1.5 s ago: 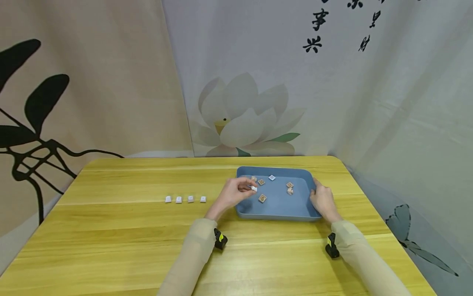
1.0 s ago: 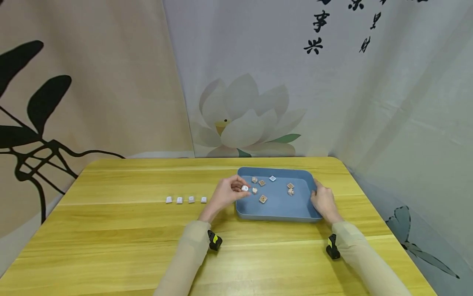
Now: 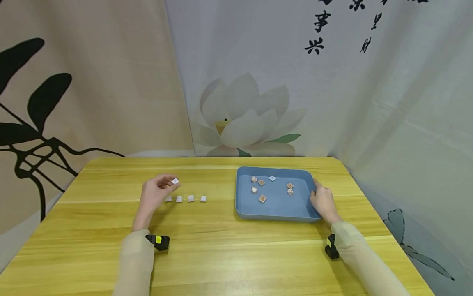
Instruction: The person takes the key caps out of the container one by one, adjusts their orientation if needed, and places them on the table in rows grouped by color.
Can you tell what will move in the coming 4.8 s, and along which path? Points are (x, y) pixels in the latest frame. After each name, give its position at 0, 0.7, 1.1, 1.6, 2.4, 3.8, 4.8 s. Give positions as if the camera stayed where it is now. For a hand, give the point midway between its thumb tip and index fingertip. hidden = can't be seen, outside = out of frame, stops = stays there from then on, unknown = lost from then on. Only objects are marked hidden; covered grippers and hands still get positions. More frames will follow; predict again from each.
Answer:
white keycap: (175, 181) (152, 191) (157, 196) stops
left hand: (175, 181) (151, 191) (155, 196) (156, 198) (155, 193) (269, 179) (266, 187)

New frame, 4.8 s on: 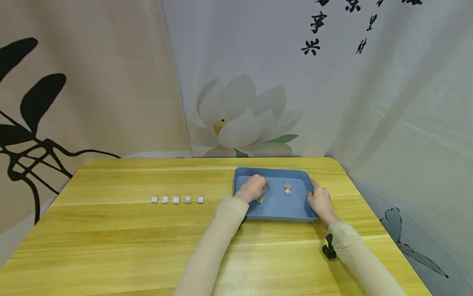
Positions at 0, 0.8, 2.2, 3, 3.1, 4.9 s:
white keycap: hidden (258, 186) (228, 186) (172, 179) (168, 179) (145, 199)
left hand: (263, 188) (259, 189) (228, 187) (173, 178) (166, 178) (145, 199)

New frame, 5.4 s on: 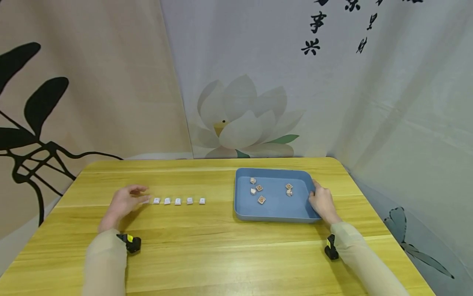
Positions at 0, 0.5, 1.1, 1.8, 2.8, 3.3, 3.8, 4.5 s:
pink keycap: (262, 200) (262, 200) (262, 200) (262, 200) (259, 194) (250, 194) (246, 195) (242, 198)
left hand: (147, 191) (201, 176) (257, 193) (260, 201) (257, 195) (249, 196) (245, 198) (240, 201)

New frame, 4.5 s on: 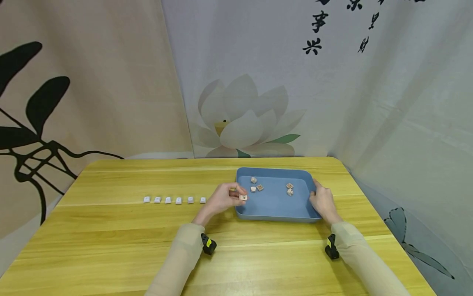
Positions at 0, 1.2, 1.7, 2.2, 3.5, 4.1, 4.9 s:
pink keycap: (243, 197) (196, 205) (203, 208) stops
left hand: (241, 200) (195, 206) (199, 208) (199, 211) (251, 187) stops

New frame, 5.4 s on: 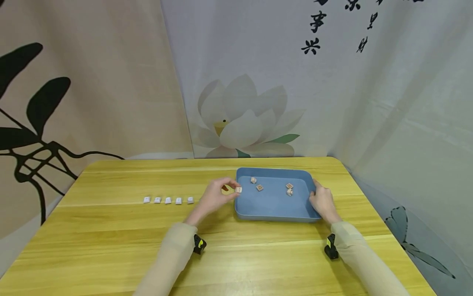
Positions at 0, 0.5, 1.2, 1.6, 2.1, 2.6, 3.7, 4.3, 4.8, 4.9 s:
pink keycap: (239, 189) (211, 193) (191, 208) stops
left hand: (235, 191) (209, 194) (187, 210) (186, 211) (199, 195) (247, 187) (257, 191) (259, 191) (257, 190) (255, 190)

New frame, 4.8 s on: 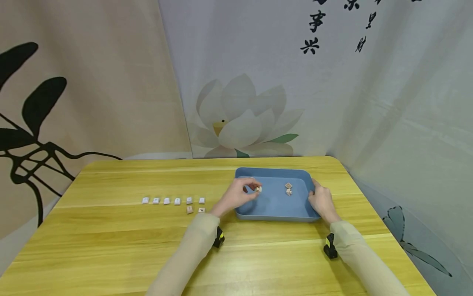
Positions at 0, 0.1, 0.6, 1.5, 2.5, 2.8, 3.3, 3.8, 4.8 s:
pink keycap: (259, 188) (257, 188) (253, 189) (241, 189) (200, 201) (184, 203) (178, 210) stops
left hand: (256, 190) (255, 190) (251, 191) (240, 191) (199, 201) (182, 205) (176, 211) (173, 211) (244, 178)

